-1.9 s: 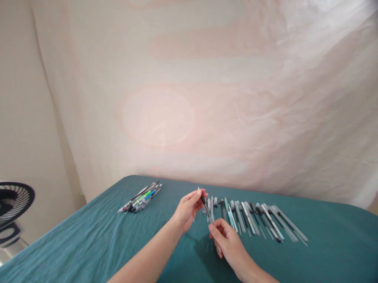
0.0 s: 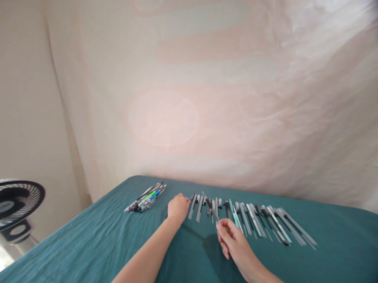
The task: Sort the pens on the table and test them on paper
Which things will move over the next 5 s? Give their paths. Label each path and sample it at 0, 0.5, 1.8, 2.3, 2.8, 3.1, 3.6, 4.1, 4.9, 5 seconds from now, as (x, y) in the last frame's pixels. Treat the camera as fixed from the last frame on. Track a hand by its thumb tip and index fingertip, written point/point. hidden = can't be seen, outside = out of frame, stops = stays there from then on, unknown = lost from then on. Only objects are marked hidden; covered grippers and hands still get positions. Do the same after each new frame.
clear pen with black grip: (213, 211) (212, 211) (214, 208) (214, 210) (206, 215) (206, 214) (206, 215) (206, 215) (198, 195) (187, 196)
thin dark ink refill: hidden hidden hidden hidden (187, 190) (180, 202) (187, 205) (188, 207) hidden hidden
left hand: (191, 201)/(190, 206) (191, 202)/(191, 203) (205, 195)/(208, 198) (206, 194)/(209, 195) (179, 176)/(181, 176) (180, 185)/(181, 186) (187, 199)/(187, 190) (188, 201)/(192, 197) (200, 192)/(203, 197) (192, 192)/(192, 199)
right hand: (218, 223)/(219, 230) (218, 223)/(219, 231) (220, 221)/(217, 228) (219, 222)/(215, 228) (215, 228)/(213, 236) stops

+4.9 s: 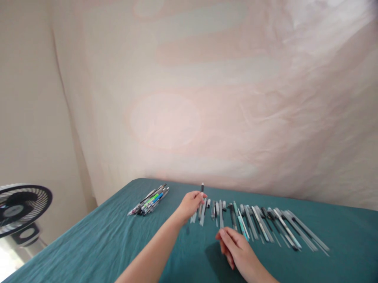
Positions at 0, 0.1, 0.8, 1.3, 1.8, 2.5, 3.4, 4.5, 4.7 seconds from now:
clear pen with black grip: (201, 198) (190, 199) (188, 207) stops
translucent grey pen: hidden hidden hidden hidden hidden (168, 197) (170, 191) (240, 218) (240, 225)
left hand: (203, 195)/(206, 200) (195, 195)/(196, 202) (191, 202)/(189, 200) (165, 195)/(164, 194) (167, 198)/(164, 196) (168, 198)/(165, 198) (171, 191)/(170, 193) (241, 222)/(245, 220) (233, 217)/(239, 213)
right hand: (221, 230)/(218, 242) (221, 230)/(218, 243) (220, 230)/(217, 243) (221, 230)/(217, 243) (221, 230)/(218, 243) (221, 229)/(218, 243) (222, 229)/(217, 242) (250, 232)/(239, 245) (251, 238)/(243, 248)

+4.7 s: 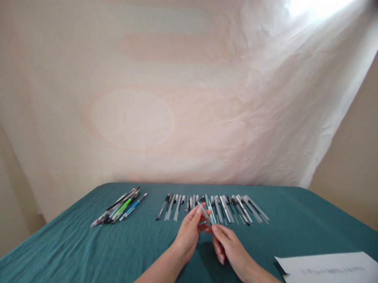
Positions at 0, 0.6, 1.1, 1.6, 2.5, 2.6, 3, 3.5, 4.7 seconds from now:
translucent grey pen: (206, 215) (205, 221) (205, 223) (206, 223) (206, 223) (206, 223) (207, 230) (208, 229) (207, 223)
left hand: (200, 210)/(206, 205) (197, 212)/(202, 210) (197, 213)/(203, 211) (198, 212)/(204, 210) (198, 212)/(203, 210) (198, 211)/(202, 209) (198, 211)/(199, 215) (197, 211)/(197, 215) (199, 212)/(203, 211)

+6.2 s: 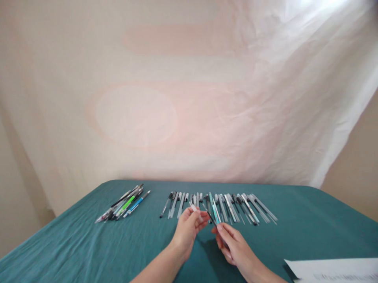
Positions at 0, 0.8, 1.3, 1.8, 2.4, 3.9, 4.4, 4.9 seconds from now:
translucent grey pen: (214, 222) (198, 208) (211, 244) (190, 250) (151, 249) (156, 247) (155, 244) (155, 244)
clear pen refill: hidden hidden (219, 224) (194, 223) (169, 222) (161, 228) (160, 216) (147, 215)
left hand: (200, 210)/(199, 210) (192, 198)/(194, 198) (217, 226)/(218, 228) (201, 231)/(201, 235) (161, 230)/(163, 227) (152, 242)/(160, 224) (161, 217)/(162, 224) (152, 212)/(153, 219)
right hand: (217, 224)/(215, 235) (213, 231)/(214, 239) (221, 220)/(217, 223) unknown

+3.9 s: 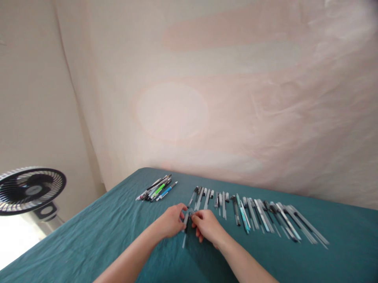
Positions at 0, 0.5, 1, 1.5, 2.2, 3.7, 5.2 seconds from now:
clear pen refill: (193, 215) (192, 204) (181, 201) (178, 229) (181, 225) stops
blue pen with white tip: (167, 191) (167, 191) (167, 191) (167, 191) (167, 191) (230, 235) (229, 230)
left hand: (182, 226)/(188, 211) (192, 205)/(192, 212) (183, 199)/(183, 206) (183, 218)/(181, 225) (167, 197)/(170, 191) (226, 218)/(229, 216) (218, 212)/(221, 214)
right hand: (192, 216)/(192, 225) (196, 207)/(190, 207) (196, 205)/(193, 206) (198, 209)/(193, 212) (196, 211)/(192, 215) (232, 223)/(224, 234) (229, 233)/(229, 239)

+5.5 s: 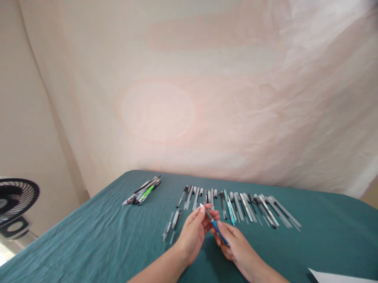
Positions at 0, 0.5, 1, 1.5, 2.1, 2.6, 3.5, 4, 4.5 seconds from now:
white and grey pen tip section: hidden hidden hidden hidden hidden hidden (200, 213) (201, 212) (189, 190)
left hand: (203, 209)/(210, 208) (206, 212)/(208, 215) (206, 213)/(204, 217) (213, 217)/(215, 216) (213, 218)/(216, 217) (215, 220)/(213, 227) (206, 212)/(206, 214) (206, 210)/(206, 211) (196, 195)/(195, 194)
right hand: (218, 221)/(215, 236) (214, 227)/(214, 235) (213, 230)/(214, 235) (216, 225)/(213, 236) (217, 225)/(214, 242) (213, 231)/(214, 238) (215, 232)/(217, 236) (217, 230)/(214, 237) (217, 227)/(215, 235)

